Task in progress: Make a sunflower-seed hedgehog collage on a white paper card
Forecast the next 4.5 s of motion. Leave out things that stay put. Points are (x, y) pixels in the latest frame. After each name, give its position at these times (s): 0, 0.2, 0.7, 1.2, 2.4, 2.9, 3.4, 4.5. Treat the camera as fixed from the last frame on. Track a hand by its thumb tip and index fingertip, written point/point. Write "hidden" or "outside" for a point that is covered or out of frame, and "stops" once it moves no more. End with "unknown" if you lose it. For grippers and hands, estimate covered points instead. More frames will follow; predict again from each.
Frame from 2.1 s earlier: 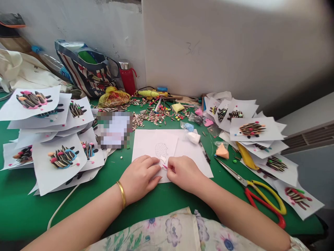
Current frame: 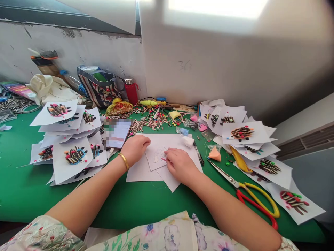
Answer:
blank white paper card: (171, 178) (168, 178) (168, 178) (168, 178) (168, 178) (168, 178) (168, 178) (164, 171)
small pink sculpting tool: (164, 159) (163, 160) (163, 161) (192, 141) (169, 150) (181, 144) (172, 156) (165, 157)
bag of white clay: (188, 142) (188, 142) (188, 142) (187, 140) (166, 152) (176, 144) (183, 141) (183, 141)
left hand: (149, 142)/(150, 144) (148, 141)/(148, 141) (146, 139)/(147, 141) (145, 141)/(145, 143) (160, 148)/(161, 147) (156, 147)/(159, 139) (159, 177)/(163, 147) (157, 170)/(164, 147)
right hand: (169, 160)/(166, 161) (168, 162)/(165, 163) (166, 163)/(165, 164) (187, 140)/(189, 137) (167, 154)/(166, 153) (177, 146)/(177, 142) (167, 171)/(172, 160) (167, 158)/(164, 155)

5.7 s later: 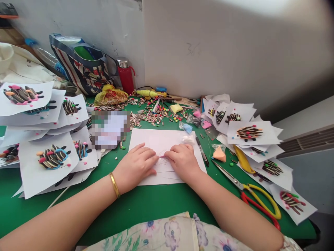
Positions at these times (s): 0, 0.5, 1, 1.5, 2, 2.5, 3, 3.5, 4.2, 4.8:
small pink sculpting tool: (162, 157) (162, 157) (161, 155) (163, 154) (163, 155) (163, 155) (163, 157) (163, 157) (161, 163) (160, 165)
right hand: (169, 156)/(166, 158) (168, 155)/(164, 157) (168, 155)/(164, 156) (169, 154)/(166, 155) (170, 154)/(167, 156) (169, 154)/(167, 156) (168, 155)/(166, 157) (169, 155)/(165, 157) (165, 160)/(164, 162) (165, 164)/(163, 166)

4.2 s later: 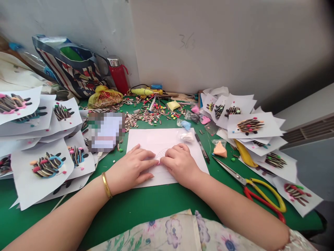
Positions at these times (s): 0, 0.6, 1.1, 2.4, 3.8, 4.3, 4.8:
small pink sculpting tool: (160, 164) (159, 165) (159, 166) (162, 166) (162, 165) (162, 156) (160, 157)
left hand: (152, 174)/(159, 164) (150, 172)/(157, 162) (149, 175)/(158, 165) (155, 167)/(157, 162) (155, 177)/(160, 161) stops
right hand: (164, 161)/(163, 163) (164, 164)/(162, 166) (165, 164)/(164, 166) (168, 164)/(166, 166) (168, 164)/(166, 166) (167, 154)/(165, 156) (165, 155)/(163, 156)

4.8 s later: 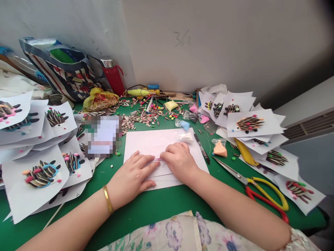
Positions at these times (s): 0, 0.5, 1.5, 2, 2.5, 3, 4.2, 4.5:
small pink sculpting tool: (159, 160) (160, 156) (158, 168) stops
left hand: (154, 182)/(160, 164) (154, 181)/(160, 163) (150, 176)/(157, 168) (150, 180)/(159, 168) stops
right hand: (164, 157)/(162, 158) (166, 155)/(164, 157) (163, 164)/(162, 166) stops

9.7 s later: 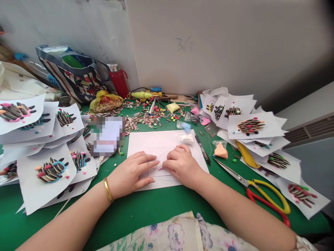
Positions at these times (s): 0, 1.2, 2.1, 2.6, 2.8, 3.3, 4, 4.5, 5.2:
small pink sculpting tool: (161, 169) (156, 168) (160, 169) (160, 169) (160, 169) (161, 168) (162, 160) (163, 159) (167, 158)
right hand: (166, 164)/(164, 167) (161, 166)/(161, 168) (166, 167)/(165, 169) (165, 167)/(165, 169) (165, 166)/(165, 169) (165, 167)/(165, 169) (167, 159)/(165, 161) (167, 157)/(166, 160) (170, 160)/(169, 161)

